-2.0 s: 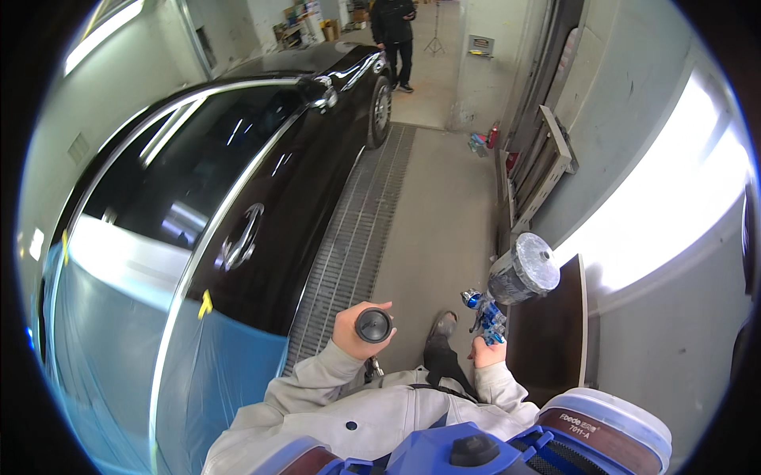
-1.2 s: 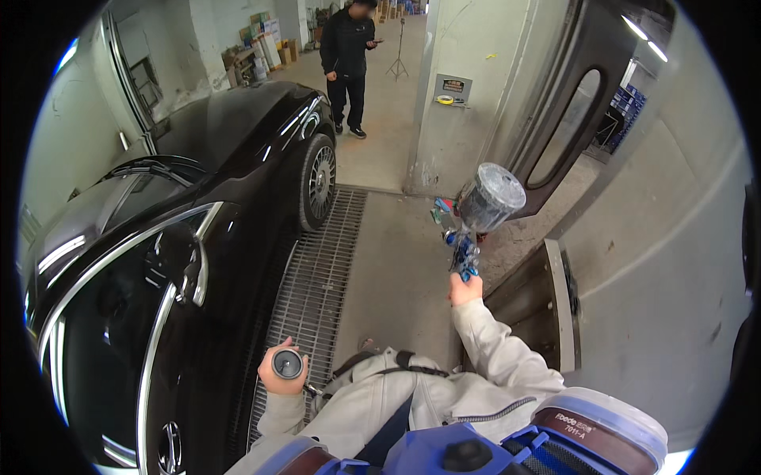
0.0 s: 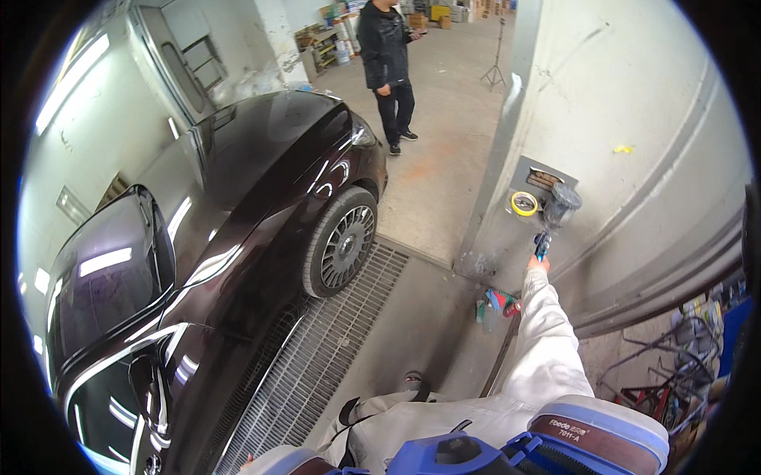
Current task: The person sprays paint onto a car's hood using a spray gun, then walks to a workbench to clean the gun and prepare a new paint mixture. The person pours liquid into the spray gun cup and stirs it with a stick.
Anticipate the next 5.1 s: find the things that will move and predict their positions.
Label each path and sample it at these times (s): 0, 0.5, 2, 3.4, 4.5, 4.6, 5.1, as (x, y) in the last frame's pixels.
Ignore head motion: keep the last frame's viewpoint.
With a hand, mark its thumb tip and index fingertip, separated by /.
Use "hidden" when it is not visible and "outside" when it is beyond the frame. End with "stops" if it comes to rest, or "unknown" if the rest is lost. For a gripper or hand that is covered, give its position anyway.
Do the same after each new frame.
black spray gun with metal cup: (252, 468) outside outside hidden hidden hidden hidden
left hand: (258, 443)/(242, 433) (263, 473)/(248, 467) outside outside unknown
right hand: (532, 255)/(533, 255) (503, 283)/(518, 285) outside unknown

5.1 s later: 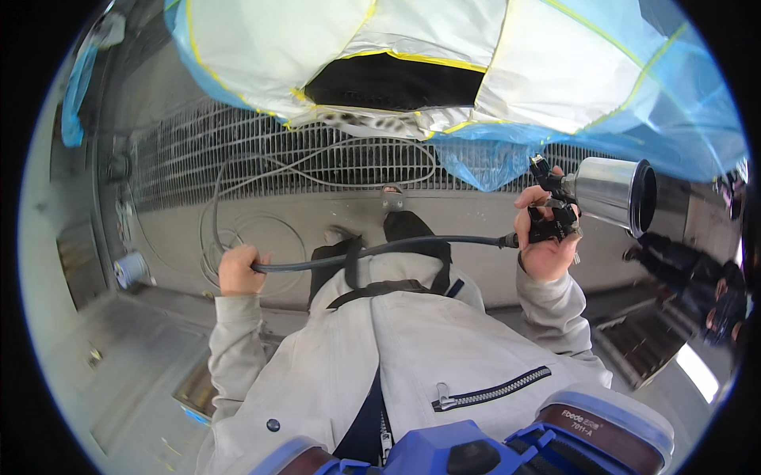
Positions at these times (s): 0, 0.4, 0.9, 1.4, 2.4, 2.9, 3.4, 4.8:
black spray gun with metal cup: (567, 194) (462, 234) (393, 191) (402, 178) (377, 167) (378, 166) (376, 160) (391, 156)
gray air hose: (369, 252) (324, 239) (314, 226) (350, 198) (338, 208) (339, 210) (342, 208) (362, 204)
left hand: (267, 258)/(253, 265) (247, 229)/(244, 223) (256, 197)/(260, 194) (354, 198)/(361, 194) (360, 190)/(366, 190) (357, 188)/(362, 189) (356, 182)/(360, 182) (372, 183)/(375, 184)
right hand: (582, 239)/(544, 173) (474, 268)/(449, 227) (399, 207)/(382, 194) (404, 196)/(399, 173) (381, 182)/(368, 172) (379, 180)/(374, 165) (378, 175)/(374, 160) (389, 171)/(392, 157)

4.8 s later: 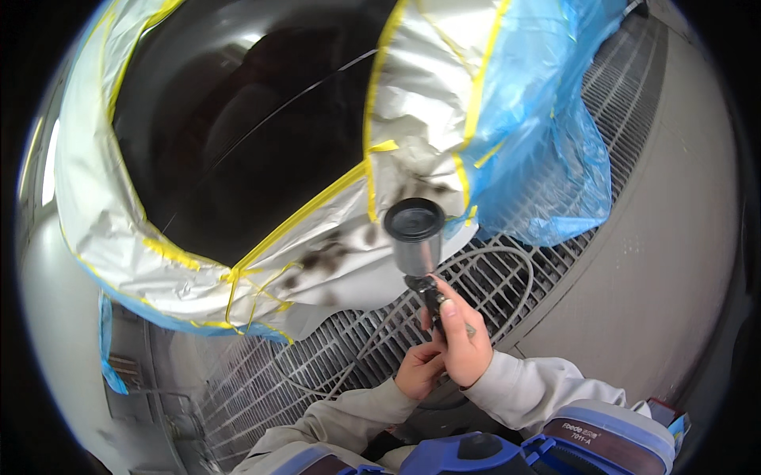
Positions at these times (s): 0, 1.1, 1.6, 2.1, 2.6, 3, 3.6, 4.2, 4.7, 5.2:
black spray gun with metal cup: (422, 274) (402, 275) (405, 271) (402, 274) (397, 282) (157, 64) (101, 114) (84, 123) (98, 103) (163, 13)
gray air hose: (446, 405) (416, 410) (423, 405) (428, 405) (391, 415) (414, 384) (397, 386) (386, 389) (392, 394) (412, 388)
left hand: (446, 354)/(455, 352) (435, 348)/(447, 339) (439, 349)/(454, 339) (450, 361)/(459, 348) (463, 406)/(474, 373) (432, 383)/(421, 374) (407, 366)/(404, 362) (402, 366)/(399, 360) (399, 367)/(398, 363) (401, 367)/(405, 360)
right hand: (443, 305)/(429, 277) (426, 295)/(403, 281) (424, 287)/(406, 280) (417, 285)/(403, 277) (425, 311)/(396, 274) unknown

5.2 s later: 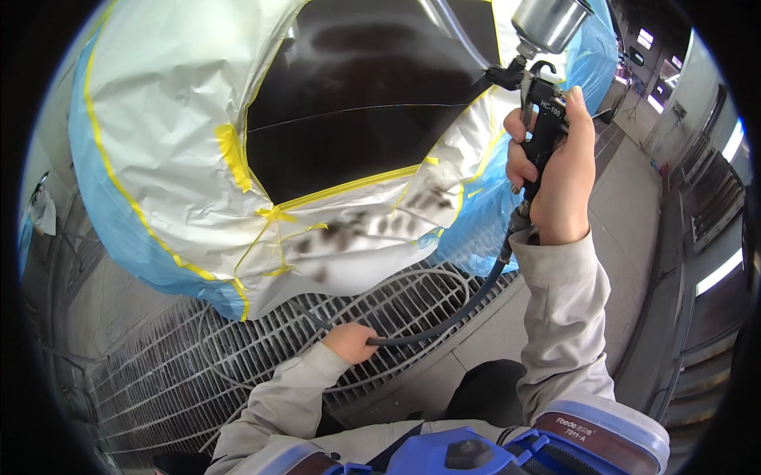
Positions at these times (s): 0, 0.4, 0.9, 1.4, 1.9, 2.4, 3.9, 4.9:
black spray gun with metal cup: (534, 75) (549, 94) (556, 119) (497, 113) (578, 158) (530, 149) (453, 205) (495, 194)
gray air hose: (452, 321) (455, 326) (451, 334) (442, 342) (453, 339) (440, 349) (422, 358) (428, 359)
left hand: (375, 348)/(376, 343) (376, 347)/(378, 342) (373, 352)/(371, 350) (369, 355)/(366, 353) (370, 355)/(369, 352) (366, 359)/(363, 358) (362, 367)/(359, 366) (362, 368)/(357, 368)
right hand: (576, 93)/(529, 112) (585, 114)/(542, 127) (587, 140)/(547, 151) (559, 133)/(485, 148) (603, 181)/(561, 186) (580, 182)/(512, 182) (515, 222)/(442, 199) (532, 222)/(486, 202)

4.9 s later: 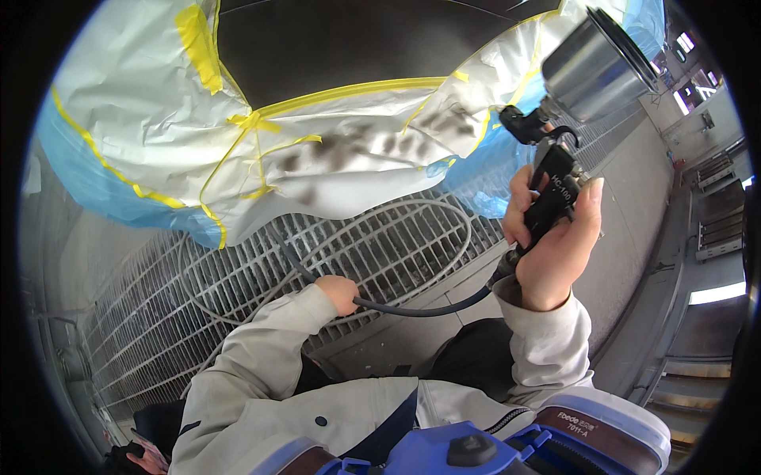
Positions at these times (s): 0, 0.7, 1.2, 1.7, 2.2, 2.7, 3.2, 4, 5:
black spray gun with metal cup: (555, 128) (585, 137) (585, 153) (486, 176) (558, 144) (561, 183) (548, 195) (500, 163) (622, 157)
gray air hose: (428, 312) (442, 309) (437, 317) (422, 324) (435, 311) (436, 316) (436, 318) (409, 322) (455, 305)
left hand: (349, 306)/(344, 305) (356, 305)/(349, 305) (355, 309)/(348, 307) (353, 312)/(347, 308) (355, 310)/(349, 306) (349, 310)/(343, 305) (351, 312)/(345, 308) (348, 308)/(341, 305) (369, 308)/(360, 304)
right hand: (599, 179)/(537, 136) (613, 173)/(564, 171) (611, 204)/(562, 174) (558, 210)/(463, 171) (597, 181)/(543, 167) (592, 214)/(549, 183) (588, 223)/(533, 188) (561, 205)/(483, 177) (638, 195)/(593, 182)

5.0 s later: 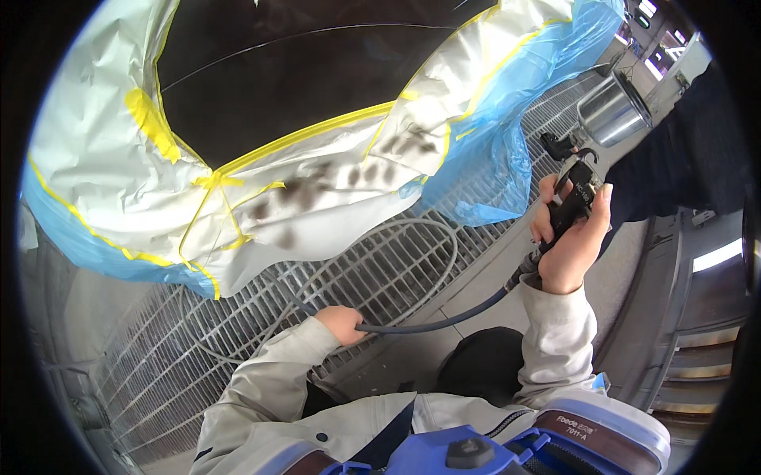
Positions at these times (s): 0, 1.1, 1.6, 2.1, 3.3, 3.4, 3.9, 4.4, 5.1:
black spray gun with metal cup: (585, 148) (519, 207) (525, 209) (532, 196) (421, 256) (391, 272) (304, 329) (252, 333) (246, 345)
gray air hose: (438, 325) (449, 344) (454, 339) (461, 334) (414, 347) (403, 357) (211, 372) (332, 363) (325, 360)
left hand: (363, 336)/(354, 332) (369, 360)/(359, 353) (380, 359)/(370, 352) (387, 356)/(373, 346) (390, 314)/(370, 278) (381, 317)/(340, 263) (307, 336)/(272, 306) (226, 335)/(209, 306) (228, 346)/(211, 321)
right hand: (608, 186)/(557, 182) (548, 222)/(508, 206) (554, 227)/(514, 207) (559, 214)/(517, 194) (448, 286)/(416, 252) (418, 302)/(392, 267) (339, 358)/(321, 322) (341, 350)/(331, 336) (342, 364)/(337, 356)

